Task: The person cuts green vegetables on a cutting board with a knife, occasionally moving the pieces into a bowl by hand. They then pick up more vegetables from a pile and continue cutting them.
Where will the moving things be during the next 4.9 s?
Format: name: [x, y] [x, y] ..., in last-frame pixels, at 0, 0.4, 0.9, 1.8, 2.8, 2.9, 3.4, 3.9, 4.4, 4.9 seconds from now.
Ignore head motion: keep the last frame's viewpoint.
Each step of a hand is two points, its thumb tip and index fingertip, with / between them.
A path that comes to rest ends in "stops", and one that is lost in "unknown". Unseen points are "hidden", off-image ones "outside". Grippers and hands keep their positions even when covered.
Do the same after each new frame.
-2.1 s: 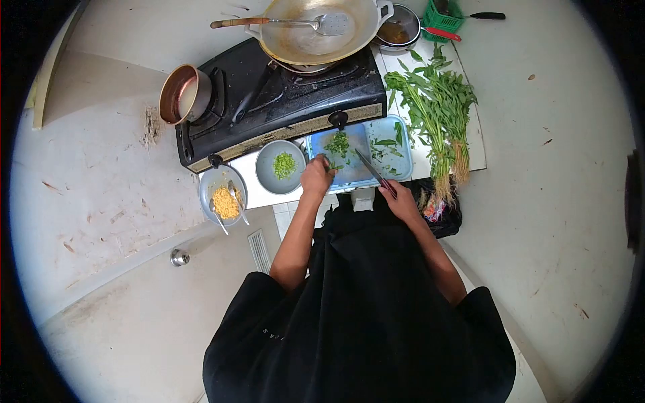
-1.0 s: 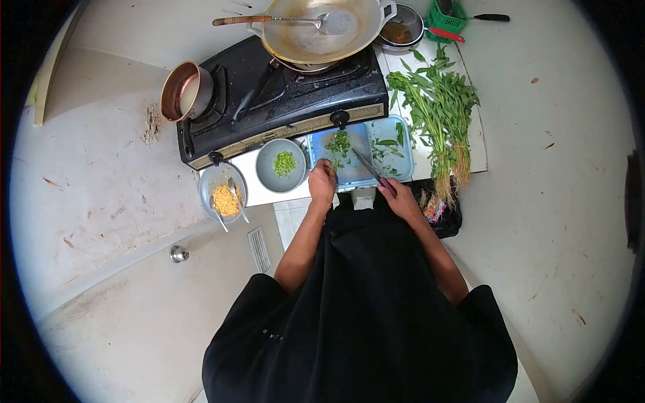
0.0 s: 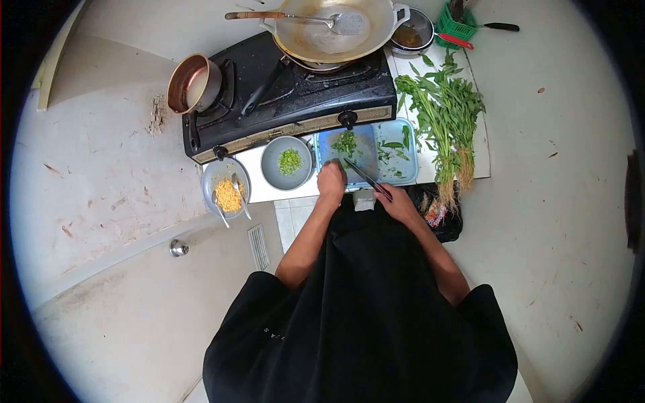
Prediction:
kitchen knife with dark red handle: [369, 180] [369, 178] [366, 179] [374, 176] [377, 174] [377, 174] [377, 175] [374, 175] [362, 178] [357, 172]
right hand: [375, 191]/[378, 186] [376, 190]/[378, 184] [372, 190]/[374, 184] [379, 187]/[381, 181] [382, 187]/[385, 180] [382, 187]/[385, 181] [382, 187]/[385, 182] [378, 186]/[381, 181] [369, 189]/[371, 183] [364, 184]/[369, 180]

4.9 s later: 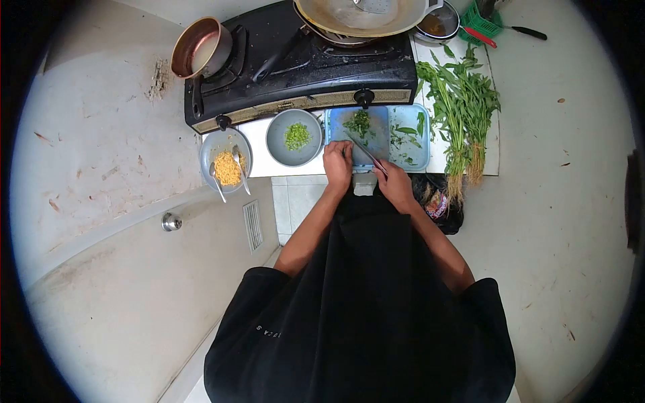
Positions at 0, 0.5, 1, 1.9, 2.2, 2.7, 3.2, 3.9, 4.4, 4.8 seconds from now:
right hand: [375, 167]/[380, 164] [376, 171]/[379, 168] [373, 170]/[375, 166] [373, 164]/[376, 156] [372, 164]/[374, 156] [369, 162]/[371, 154] [374, 168]/[377, 160] stops

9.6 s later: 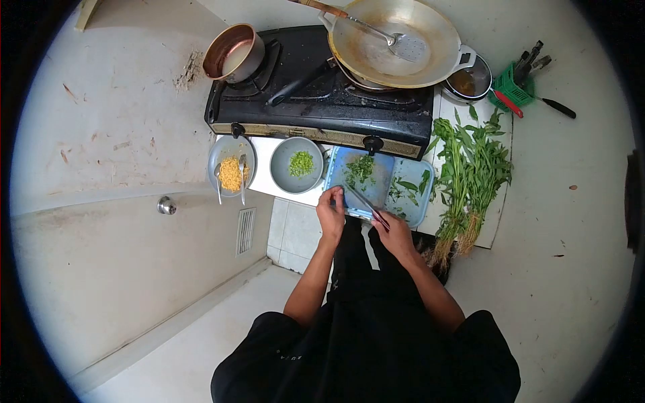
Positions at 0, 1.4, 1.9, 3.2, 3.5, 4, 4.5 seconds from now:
kitchen knife with dark red handle: [369, 206] [436, 215] stops
handful of loose green leaves: [410, 186] [410, 184] [414, 182] [417, 180] [418, 180] [422, 178] [425, 172]
left hand: [340, 189]/[339, 186] [412, 178]/[410, 174] [415, 182]/[413, 179] [417, 182]/[413, 180] [420, 185]/[417, 181] [422, 181]/[415, 178] [427, 178]/[423, 172]
right hand: [373, 219]/[376, 210] [430, 231]/[432, 226] [436, 229]/[440, 224] stops

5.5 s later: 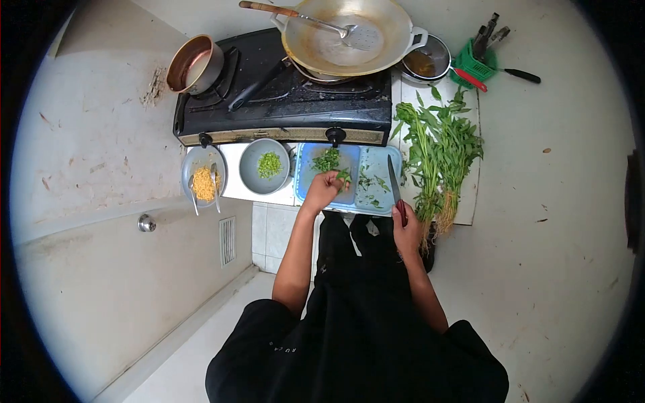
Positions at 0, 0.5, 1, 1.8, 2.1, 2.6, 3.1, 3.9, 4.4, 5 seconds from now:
kitchen knife with dark red handle: [397, 190] [382, 189] stops
handful of loose green leaves: [344, 176] [332, 190] [332, 189] [330, 188] [331, 185] [332, 185] [330, 182] [327, 185] [328, 191] [322, 186]
left hand: [344, 178]/[349, 177] [333, 196]/[329, 181] [334, 196]/[329, 184] [326, 188]/[326, 183] [326, 184]/[326, 180] [331, 189]/[331, 181] [326, 186]/[328, 178] [328, 188]/[332, 182] [329, 189]/[325, 182] [318, 183]/[317, 180]
right hand: [395, 207]/[399, 200] [383, 206]/[386, 200] stops

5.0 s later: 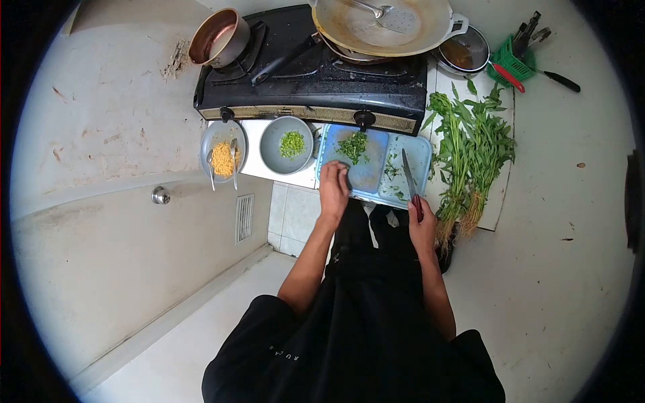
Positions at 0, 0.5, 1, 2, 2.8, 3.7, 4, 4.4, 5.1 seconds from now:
kitchen knife with dark red handle: [411, 184] [397, 180] [376, 176] [353, 182] [350, 179] [349, 178] [350, 173] [348, 181] [348, 182]
handful of loose green leaves: [346, 171] [339, 165] [337, 163] [335, 165] stops
right hand: [410, 201]/[415, 196] [397, 197]/[401, 190] [376, 190]/[381, 183] [354, 198]/[360, 193] [354, 195]/[360, 191] [352, 192]/[358, 188] [352, 187]/[357, 184] [351, 193]/[356, 189] [351, 195]/[357, 192]

